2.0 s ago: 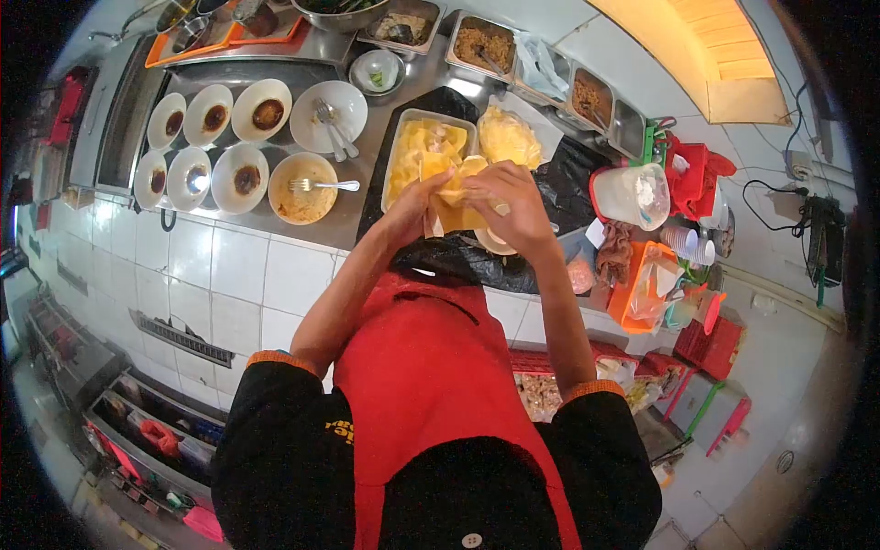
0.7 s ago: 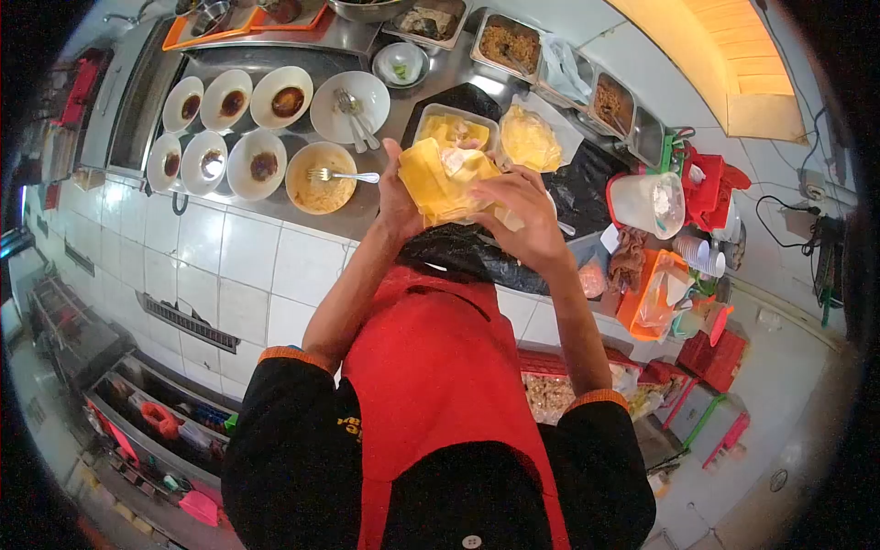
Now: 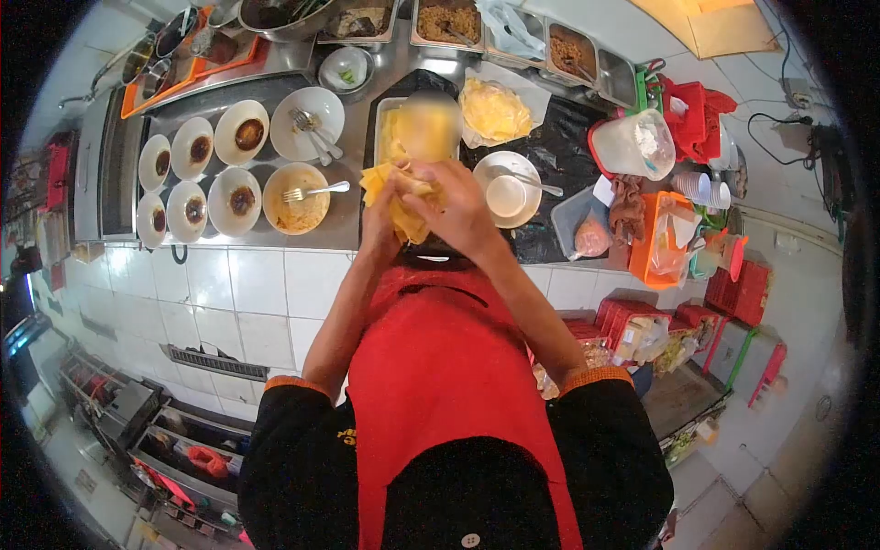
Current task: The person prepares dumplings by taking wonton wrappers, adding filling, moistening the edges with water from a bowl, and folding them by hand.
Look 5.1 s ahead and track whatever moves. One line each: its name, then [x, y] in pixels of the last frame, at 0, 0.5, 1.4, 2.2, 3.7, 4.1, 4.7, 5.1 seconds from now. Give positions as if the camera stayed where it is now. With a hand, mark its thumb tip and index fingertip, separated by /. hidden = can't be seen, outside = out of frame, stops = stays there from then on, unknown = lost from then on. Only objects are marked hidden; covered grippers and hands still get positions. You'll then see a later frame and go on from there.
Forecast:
stack of yellow wonton wrappers: [396, 201] [361, 228] [366, 235] [410, 185] [398, 222] [409, 224] [400, 233] [399, 221]
yellow wonton dumpling: hidden [479, 106] [485, 108] [416, 158] hidden hidden hidden [417, 218]
left hand: [390, 175]/[404, 169] [335, 207]/[353, 189] [328, 216]/[363, 194] [361, 154]/[415, 138] [410, 208]/[406, 200] [423, 210]/[417, 196] [418, 219]/[414, 207] [399, 191]/[408, 184]
right hand: [418, 197]/[416, 166] [486, 101]/[487, 79] [490, 97]/[490, 73] [430, 178]/[421, 138] [506, 202]/[511, 186] [438, 217]/[441, 199] [427, 229]/[419, 206] [433, 198]/[438, 179]

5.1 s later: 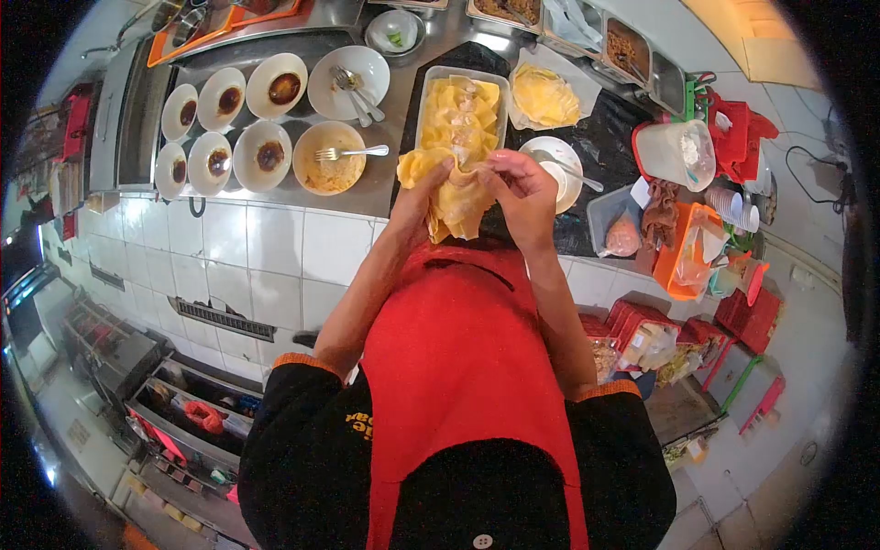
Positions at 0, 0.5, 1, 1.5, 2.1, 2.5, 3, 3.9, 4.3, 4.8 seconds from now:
stack of yellow wonton wrappers: [443, 192] [447, 187] [395, 190] [401, 184] [415, 164] [408, 176] [406, 160] [431, 158] [438, 169] [397, 177]
yellow wonton dumpling: [463, 192] [463, 166] [471, 107] [463, 104] hidden hidden hidden hidden hidden hidden
yellow wonton dumpling: hidden hidden hidden hidden hidden hidden [442, 165] [458, 161] [461, 171] [460, 111]
left hand: [448, 162]/[456, 156] [451, 164]/[450, 160] [350, 161]/[381, 155] [365, 154]/[395, 144] [398, 139]/[421, 130] [399, 148]/[419, 139] [428, 151]/[416, 135] [436, 134]/[445, 133] [445, 152]/[450, 144] [369, 144]/[399, 136]
right hand: [484, 174]/[490, 155] [469, 166]/[469, 149] [487, 95]/[481, 83] [484, 87]/[483, 77] [444, 153]/[445, 136] [441, 160]/[436, 141] [448, 163]/[443, 132] [471, 141]/[477, 122] [469, 151]/[468, 134] [480, 105]/[478, 90]

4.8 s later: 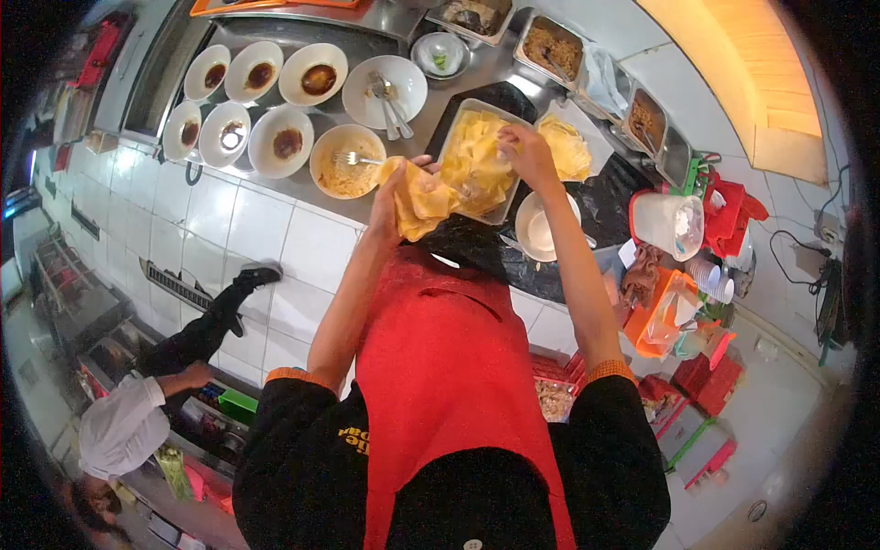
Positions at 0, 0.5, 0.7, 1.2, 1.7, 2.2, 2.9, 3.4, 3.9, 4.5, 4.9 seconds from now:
stack of yellow wonton wrappers: [418, 198] [455, 188] [468, 195] [471, 194] [469, 203] [424, 209] [458, 201] [484, 224] [485, 222] [481, 211] [472, 195]
yellow wonton dumpling: hidden hidden hidden hidden [494, 199] [512, 169] hidden hidden hidden hidden hidden
left hand: [399, 160]/[428, 159] [442, 155]/[468, 155] [482, 181]/[481, 169] [491, 192]/[485, 176] [480, 176]/[485, 169] [409, 165]/[426, 172] [454, 162]/[481, 163] [498, 201]/[498, 194] [488, 189]/[491, 191] [503, 202]/[498, 186] [493, 183]/[484, 171]
right hand: [506, 147]/[507, 132] [480, 185]/[486, 173] [498, 190]/[509, 174] [500, 201]/[505, 171] [504, 185]/[512, 166] [534, 164]/[535, 157] [486, 198]/[495, 184] [528, 228]/[539, 210] [534, 226]/[544, 219] [507, 215]/[512, 191] [512, 210]/[526, 188]

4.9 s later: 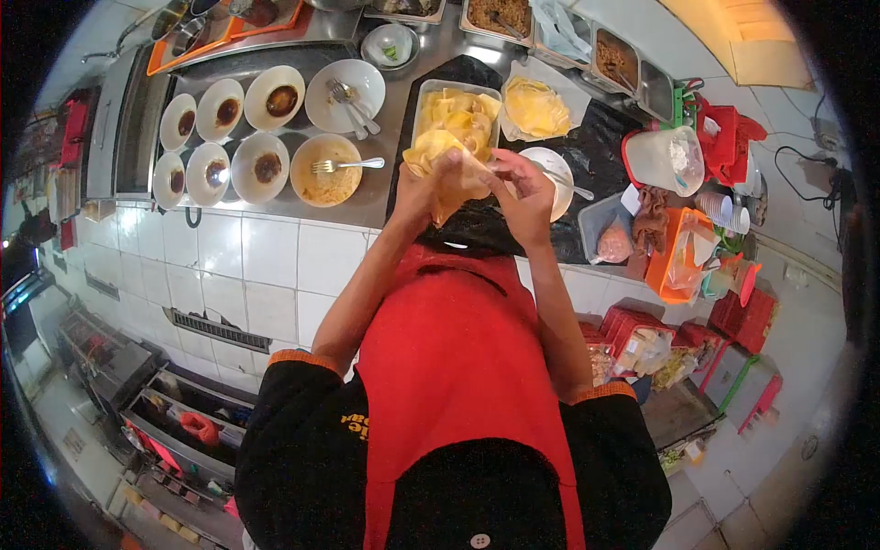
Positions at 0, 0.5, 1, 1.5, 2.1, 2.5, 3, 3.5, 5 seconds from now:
stack of yellow wonton wrappers: [443, 173] [454, 178] [393, 195] [418, 186] [433, 178] [438, 177] [448, 188] [423, 207] [456, 207]
yellow wonton dumpling: [467, 173] [476, 181] [465, 155] hidden hidden hidden hidden hidden hidden
yellow wonton dumpling: hidden hidden hidden hidden hidden [453, 157] [470, 180] [474, 181] [471, 141]
left hand: [458, 156]/[451, 146] [461, 157]/[462, 146] [375, 156]/[390, 163] [390, 149]/[416, 135] [445, 159]/[446, 152] [458, 165]/[455, 159] [453, 152]/[464, 146] [432, 183]/[432, 178] [451, 169]/[470, 171]
right hand: [485, 178]/[494, 153] [479, 159]/[488, 136] [484, 148]/[478, 126] [443, 163]/[445, 141] [468, 170]/[472, 153] [467, 174]/[467, 143] [481, 163]/[486, 141] [500, 168]/[503, 156] [474, 202]/[483, 189]

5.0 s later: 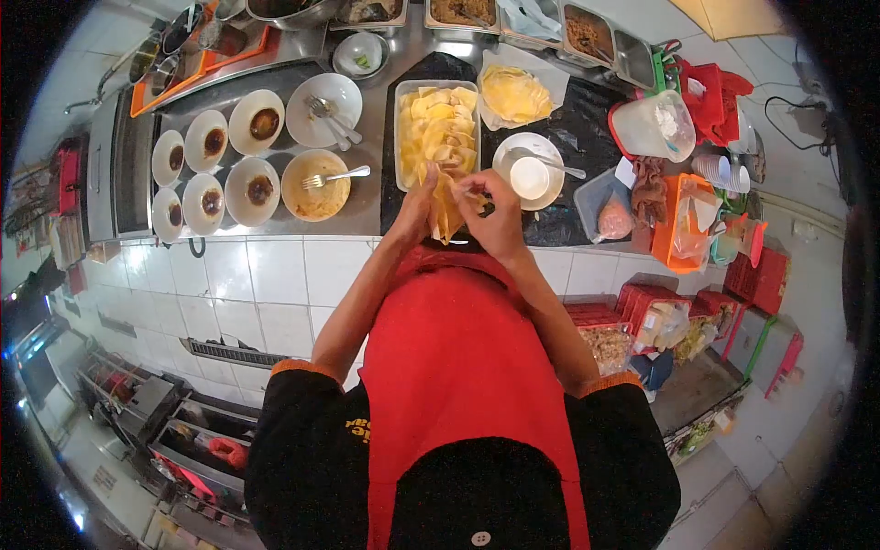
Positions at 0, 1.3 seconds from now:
stack of yellow wonton wrappers: [443, 203] [449, 185]
left hand: [433, 167]/[454, 166] [458, 166]/[454, 155]
right hand: [460, 196]/[466, 182] [487, 183]/[489, 158]

